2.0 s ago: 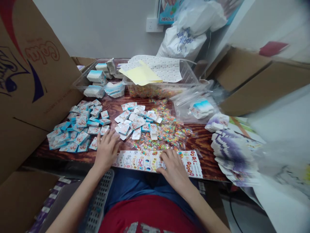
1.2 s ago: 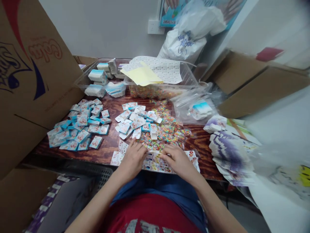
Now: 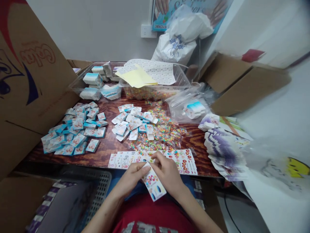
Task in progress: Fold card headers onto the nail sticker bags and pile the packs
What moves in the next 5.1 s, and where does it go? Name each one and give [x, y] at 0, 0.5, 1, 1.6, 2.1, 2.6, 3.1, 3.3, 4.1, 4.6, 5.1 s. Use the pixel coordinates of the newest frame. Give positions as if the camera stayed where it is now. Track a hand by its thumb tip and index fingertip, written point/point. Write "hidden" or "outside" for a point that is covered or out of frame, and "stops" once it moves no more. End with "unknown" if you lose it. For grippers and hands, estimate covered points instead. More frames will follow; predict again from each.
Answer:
nail sticker sheet: [154, 183] [157, 171] [152, 166] [145, 160] [147, 161] [167, 154] [166, 159] [168, 147] [159, 157] hidden hidden
small blue and white card box: [150, 133] [150, 133] [150, 133] [150, 133] [150, 133] [150, 133] [151, 132] [153, 145] [152, 158] stops
tiny bag of colorful beads: hidden hidden hidden [159, 146] [151, 158] [169, 154] [168, 158] [173, 147] hidden hidden hidden
left hand: [152, 167]/[155, 174] [153, 164]/[157, 167] [157, 172]/[156, 156] [150, 158]/[154, 158] [156, 163]/[151, 170] [143, 138]/[153, 133] [144, 131]/[148, 130] [148, 146]/[150, 140] [149, 163]/[150, 156] [149, 164]/[150, 157] [152, 166]/[151, 158]
right hand: [153, 162]/[152, 164] [152, 160]/[154, 168] [150, 166]/[151, 166] [159, 146]/[159, 148] [149, 159]/[151, 161] [165, 156]/[169, 158] [166, 157]/[171, 159] [172, 146]/[174, 148] [159, 156]/[160, 161] stops

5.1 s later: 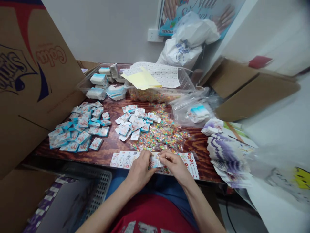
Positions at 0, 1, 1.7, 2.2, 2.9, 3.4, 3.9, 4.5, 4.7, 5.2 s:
nail sticker sheet: hidden hidden hidden hidden [152, 162] [151, 162] [152, 158] [155, 155] [154, 170] [157, 175]
small blue and white card box: [155, 161] [160, 160] [157, 166] [157, 167] [105, 131] stops
left hand: [153, 166]/[153, 159] [159, 164]/[159, 153] [156, 168]/[155, 156] [156, 168]/[156, 154] [114, 141]/[114, 135] [143, 158]/[146, 155] [144, 152]/[148, 147] [150, 158]/[156, 154] [144, 158]/[151, 160] [155, 162]/[154, 165]
right hand: [159, 157]/[160, 163] [164, 155]/[165, 154] [159, 159]/[161, 159] [161, 160]/[159, 164] [158, 165]/[158, 162] [157, 155]/[158, 161] [159, 152]/[164, 160] [160, 155]/[156, 150] [161, 162]/[157, 166] [162, 158]/[160, 165]

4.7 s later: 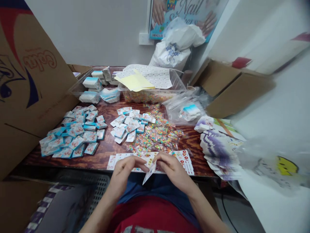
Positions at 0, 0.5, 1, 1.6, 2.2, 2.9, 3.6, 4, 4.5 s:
nail sticker sheet: [150, 170] [154, 175] [150, 168] [151, 163] [147, 147] [153, 139] [155, 136] [153, 139] hidden
small blue and white card box: hidden hidden hidden hidden hidden [129, 121] [145, 142] [146, 144] [150, 143]
tiny bag of colorful beads: hidden hidden hidden hidden [150, 148] [155, 140] [157, 135] [155, 139] hidden
left hand: [139, 158]/[147, 160] [151, 162]/[150, 165] [147, 159]/[147, 163] [153, 162]/[154, 166] [149, 148]/[149, 151] [131, 129]/[132, 124] [140, 137]/[145, 139] [148, 142]/[150, 143] [148, 142]/[153, 142]
right hand: [157, 161]/[153, 166] [157, 157]/[156, 165] [153, 166]/[158, 171] [157, 151]/[157, 157] [154, 147]/[154, 149] [156, 139]/[162, 143] [155, 134]/[160, 137] [152, 140]/[159, 141] [153, 140]/[155, 145]

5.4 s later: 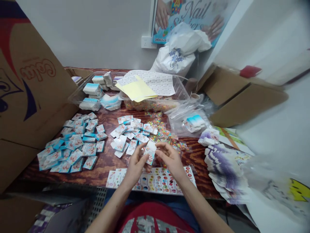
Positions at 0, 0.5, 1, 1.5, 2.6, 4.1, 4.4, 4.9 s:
nail sticker sheet: hidden hidden hidden hidden hidden [150, 169] [150, 168] [157, 161]
small blue and white card box: [150, 153] [152, 159] [156, 162] [155, 166] [154, 173] [89, 138] stops
left hand: [150, 154]/[147, 145] [153, 161]/[152, 153] [156, 165]/[152, 153] [154, 167]/[151, 152] [153, 169]/[158, 163] [142, 171]/[144, 162] [143, 161]/[146, 158] [148, 167]/[156, 162]
right hand: [155, 150]/[155, 149] [156, 154]/[155, 151] [157, 155]/[160, 157] [157, 159]/[160, 162] [157, 166]/[155, 167] [158, 164]/[157, 168] [154, 169]/[156, 172] [161, 161]/[158, 157]

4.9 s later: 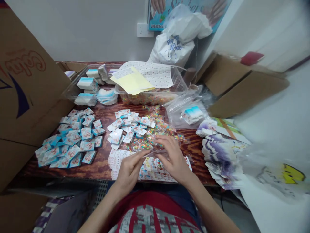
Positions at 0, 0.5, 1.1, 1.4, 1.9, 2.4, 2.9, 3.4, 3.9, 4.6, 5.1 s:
nail sticker sheet: [154, 153] [154, 169] [145, 157] [141, 152] [147, 154] [143, 145] [152, 144] [161, 151] [157, 154] [152, 149] hidden
small blue and white card box: hidden hidden hidden hidden hidden [139, 131] [139, 131] [139, 130] [136, 129] [148, 154] [150, 151]
tiny bag of colorful beads: hidden hidden hidden [164, 143] [149, 158] [163, 144] [154, 148] [163, 150] [159, 153] hidden hidden
left hand: [145, 159]/[153, 154] [151, 156]/[153, 162] [149, 154]/[148, 163] [144, 151]/[142, 158] [148, 158]/[148, 160] [146, 144]/[143, 152] [153, 143]/[153, 152] [140, 138]/[144, 135] [136, 134]/[138, 132] [149, 152]/[151, 151] [150, 152]/[151, 152]
right hand: [158, 153]/[154, 150] [152, 153]/[152, 155] [162, 139]/[161, 140] [164, 141]/[165, 144] [147, 154]/[150, 156] [163, 139]/[164, 143] [154, 145]/[156, 149] [162, 146]/[165, 150] [160, 148]/[163, 152] [152, 145]/[156, 150] [153, 148]/[153, 153]

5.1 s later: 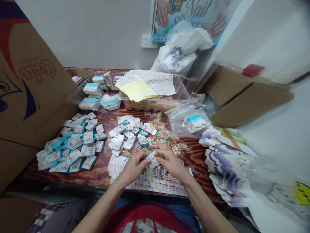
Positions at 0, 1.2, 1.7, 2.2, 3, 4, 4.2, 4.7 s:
nail sticker sheet: hidden hidden hidden hidden [150, 174] [145, 172] [145, 171] [144, 166]
small blue and white card box: [152, 160] [154, 160] [156, 167] [150, 169] hidden hidden hidden hidden
left hand: [151, 160]/[153, 160] [152, 164]/[151, 152] [153, 167]/[151, 154] [150, 167]/[155, 160] [110, 147]/[109, 140] [138, 169]/[142, 157] [139, 167]/[140, 156] [135, 158]/[137, 147]
right hand: [154, 156]/[155, 161] [157, 156]/[156, 149] [155, 157]/[159, 159] [156, 163]/[153, 163] [159, 174]/[159, 173] [149, 170]/[148, 167] [151, 168]/[152, 170] [154, 162]/[154, 168]

